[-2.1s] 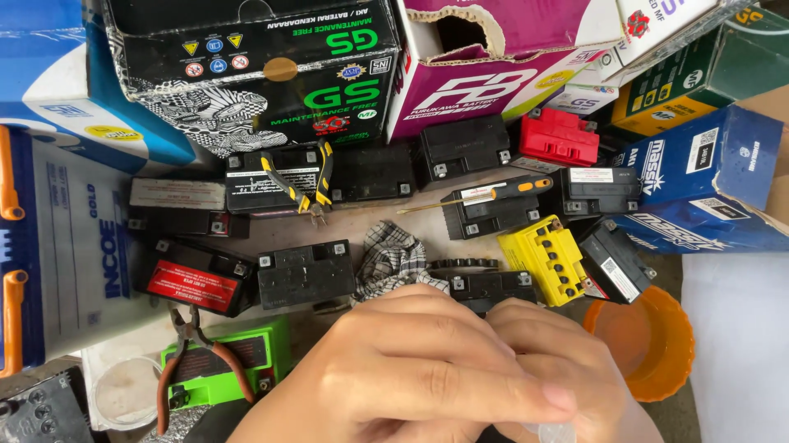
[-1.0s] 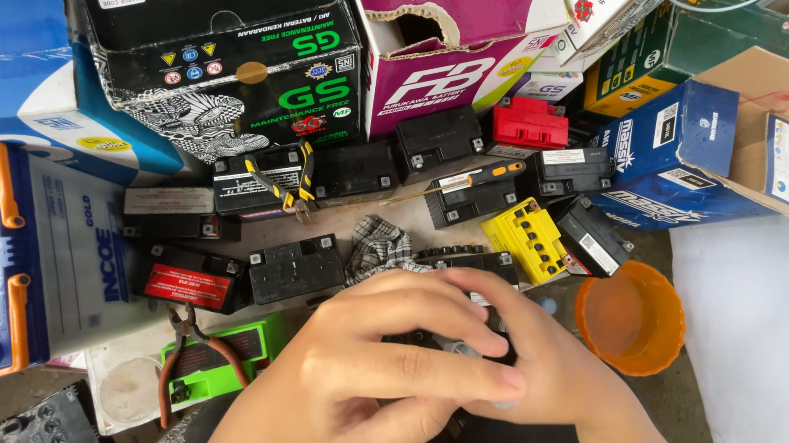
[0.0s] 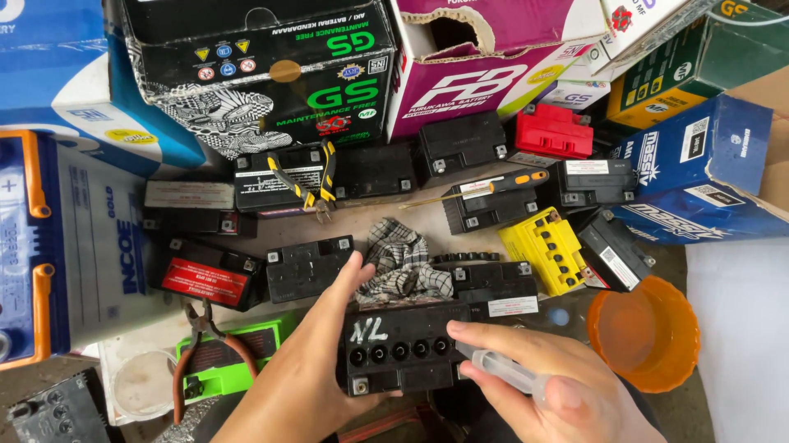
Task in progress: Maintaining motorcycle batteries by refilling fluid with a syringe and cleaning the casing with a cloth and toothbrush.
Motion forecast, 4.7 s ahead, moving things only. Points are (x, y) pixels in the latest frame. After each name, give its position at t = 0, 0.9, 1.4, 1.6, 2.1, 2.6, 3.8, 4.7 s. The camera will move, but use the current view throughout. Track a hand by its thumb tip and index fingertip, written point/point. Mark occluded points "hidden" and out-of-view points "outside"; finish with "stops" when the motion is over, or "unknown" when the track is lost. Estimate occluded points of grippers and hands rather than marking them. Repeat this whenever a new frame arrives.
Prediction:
black battery marked NL: (401, 349) (392, 336) (393, 339) stops
clear plastic syringe: (508, 372) (522, 313) (523, 312) (523, 312) (523, 324) (517, 328) (496, 332) (481, 333)
left hand: (396, 398)/(353, 258) (384, 389)/(374, 289) (385, 393)/(375, 292) (387, 390)/(376, 292) (381, 395)/(376, 295) stops
right hand: (469, 378)/(456, 325) (481, 330)/(636, 312) (480, 330)/(592, 295) (480, 329)/(586, 299) (578, 306)/(485, 329) (497, 349)/(562, 305) (482, 344)/(534, 327) (473, 339)/(493, 344)

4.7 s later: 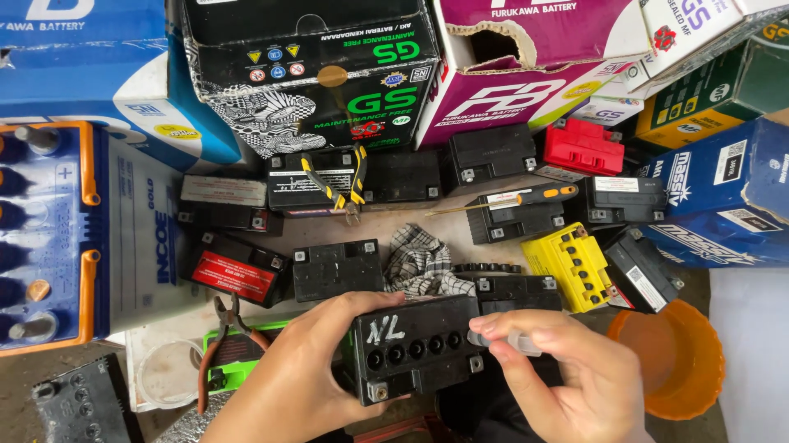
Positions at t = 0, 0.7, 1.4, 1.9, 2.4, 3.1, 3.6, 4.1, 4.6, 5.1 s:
clear plastic syringe: (508, 341) (498, 352) (499, 352) (485, 344) (519, 363) (482, 333) (492, 350) (492, 354) (495, 343) (522, 333)
left hand: (402, 399)/(401, 300) (398, 399)/(394, 299) (404, 409)/(393, 302) (396, 399)/(388, 304) (393, 399)/(388, 303) (388, 393)/(389, 307) (388, 406)/(391, 315) stops
right hand: (499, 346)/(521, 353) (498, 358)/(538, 339) (506, 346)/(506, 355) (502, 348)/(506, 336) (536, 372)/(529, 376) (438, 375)/(441, 300) (448, 391)/(445, 310) (444, 384)/(458, 312) (451, 393)/(464, 299) (478, 404)/(501, 274)

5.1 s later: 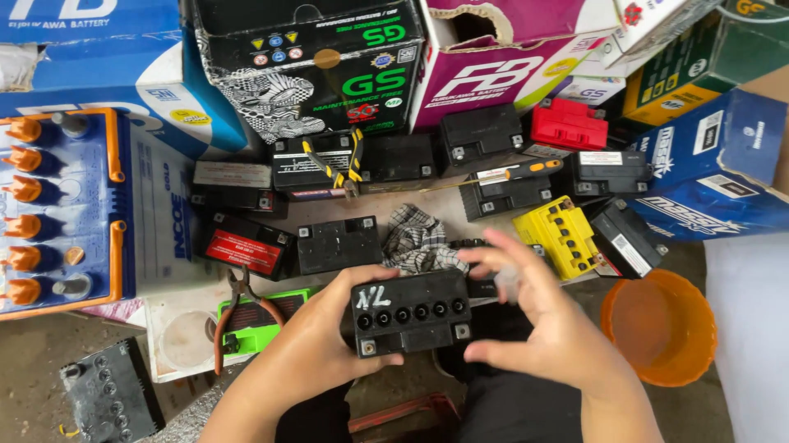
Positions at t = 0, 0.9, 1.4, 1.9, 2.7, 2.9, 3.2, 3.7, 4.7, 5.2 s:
clear plastic syringe: (505, 282) (498, 247) (408, 226) (327, 223) (339, 232) (341, 232) (332, 235) (322, 238) stops
black and white checkered cloth: (418, 240) (418, 240) (418, 240) (418, 240) (418, 240) (418, 240) (418, 240) (418, 240) (437, 216) (412, 229)
left hand: (399, 365)/(392, 275) (252, 245)/(273, 226) (403, 251)/(413, 199) (325, 225)/(302, 189) (336, 244)/(348, 219) (338, 244)/(352, 216) (339, 244)/(341, 203) (371, 350)/(370, 248) (401, 375)/(392, 249) (399, 378)/(393, 251)
right hand: (468, 353)/(487, 234) (496, 261)/(496, 229) (421, 241)/(444, 198) (472, 209)/(469, 189) (569, 182)/(571, 167) (566, 193)/(565, 175) (542, 219)/(537, 205) (482, 259)/(457, 226) (470, 188)/(469, 174) (465, 241)/(464, 247)

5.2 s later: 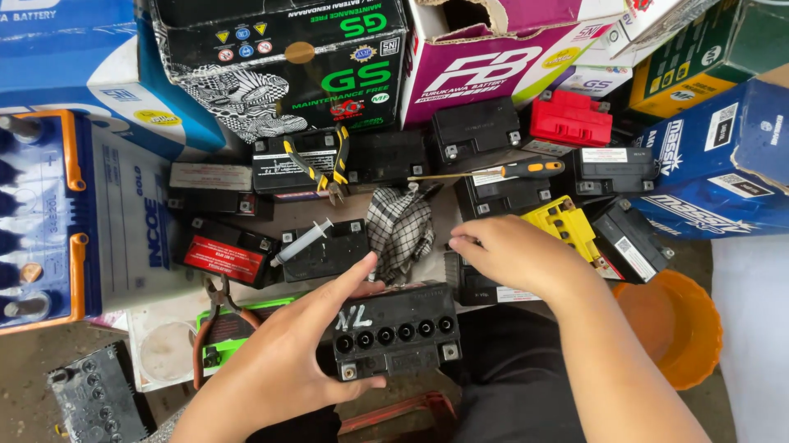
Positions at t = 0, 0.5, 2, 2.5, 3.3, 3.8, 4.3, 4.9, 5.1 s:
black battery marked NL: (394, 331) (396, 336) (377, 355) (377, 355) (383, 342) stops
black battery cap strip: hidden hidden (408, 309) (409, 321) (399, 324) stops
left hand: (380, 389)/(373, 256) (384, 393)/(369, 250) (356, 329)/(366, 305) (370, 352)/(368, 320) (359, 337)/(368, 291) (354, 334)/(366, 267) (354, 327)/(366, 259) (354, 324)/(371, 268) (355, 325)/(373, 273)
right hand: (454, 241)/(454, 247) (440, 223)/(460, 228) (421, 323)/(413, 284) (421, 328)/(409, 274) (440, 303)/(431, 260) (439, 298)/(420, 264) (432, 294)/(414, 266) (440, 309)/(412, 258) (438, 306)/(412, 262)

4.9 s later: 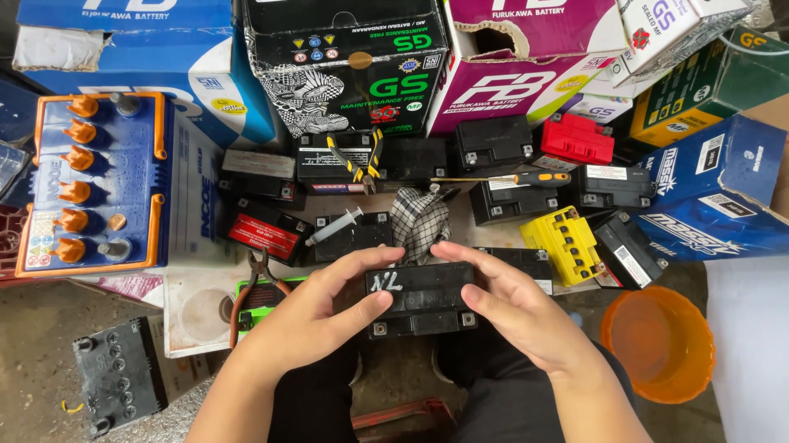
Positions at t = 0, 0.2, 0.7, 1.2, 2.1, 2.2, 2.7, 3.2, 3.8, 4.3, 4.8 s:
left hand: (386, 298)/(401, 253) (387, 299)/(403, 258) (419, 301)/(415, 256) (420, 299)/(410, 244) (397, 282)/(401, 253) (399, 284)/(404, 261) (400, 284)/(403, 267) (416, 286)/(396, 248) (412, 282)/(396, 243) (401, 287)/(394, 245) (406, 285)/(405, 250)
right hand: (463, 289)/(437, 248) (460, 288)/(437, 252) (457, 290)/(441, 253) (444, 290)/(429, 255) (451, 274)/(429, 247) (448, 278)/(428, 249) (447, 280)/(433, 247) (432, 289)/(423, 252) (432, 285)/(429, 240) (429, 287)/(428, 245) (433, 284)/(437, 229)

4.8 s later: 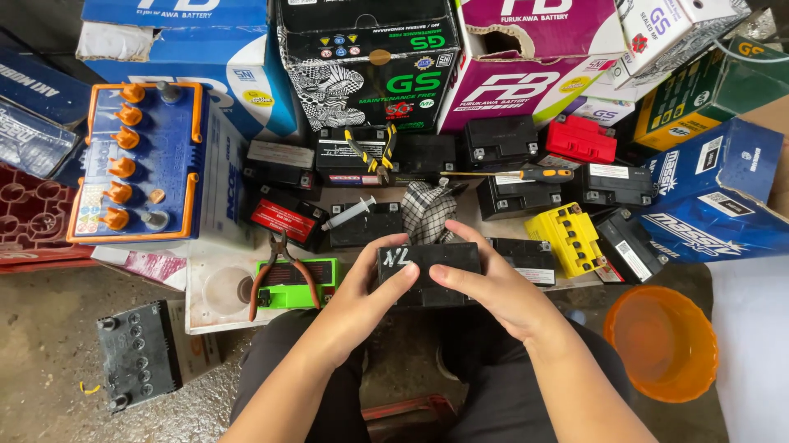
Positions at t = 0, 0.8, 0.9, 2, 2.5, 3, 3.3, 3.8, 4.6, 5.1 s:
black battery marked NL: (429, 276) (429, 275) (428, 276) (428, 273) (415, 282) (401, 293) (408, 294) hidden hidden (416, 274)
black and white checkered cloth: (428, 210) (428, 210) (428, 210) (457, 199) (407, 276) (408, 261) (424, 263) (441, 281) (430, 281) (486, 269)
left hand: (411, 269)/(411, 239) (414, 263)/(406, 242) (409, 258)/(407, 238) (421, 313)/(400, 227) (405, 273)/(405, 242) (424, 313)/(415, 251) (423, 314)/(409, 250) (443, 335)/(428, 257) (398, 272)/(389, 237) (415, 304)/(397, 226)
right hand: (437, 271)/(442, 222) (431, 269)/(453, 219) (437, 258)/(460, 209) (484, 202)/(493, 171) (356, 326)/(356, 275) (402, 283)/(401, 258) (443, 269)/(445, 240) (477, 302)/(464, 257) (472, 338)/(486, 261) (483, 265)/(525, 232)

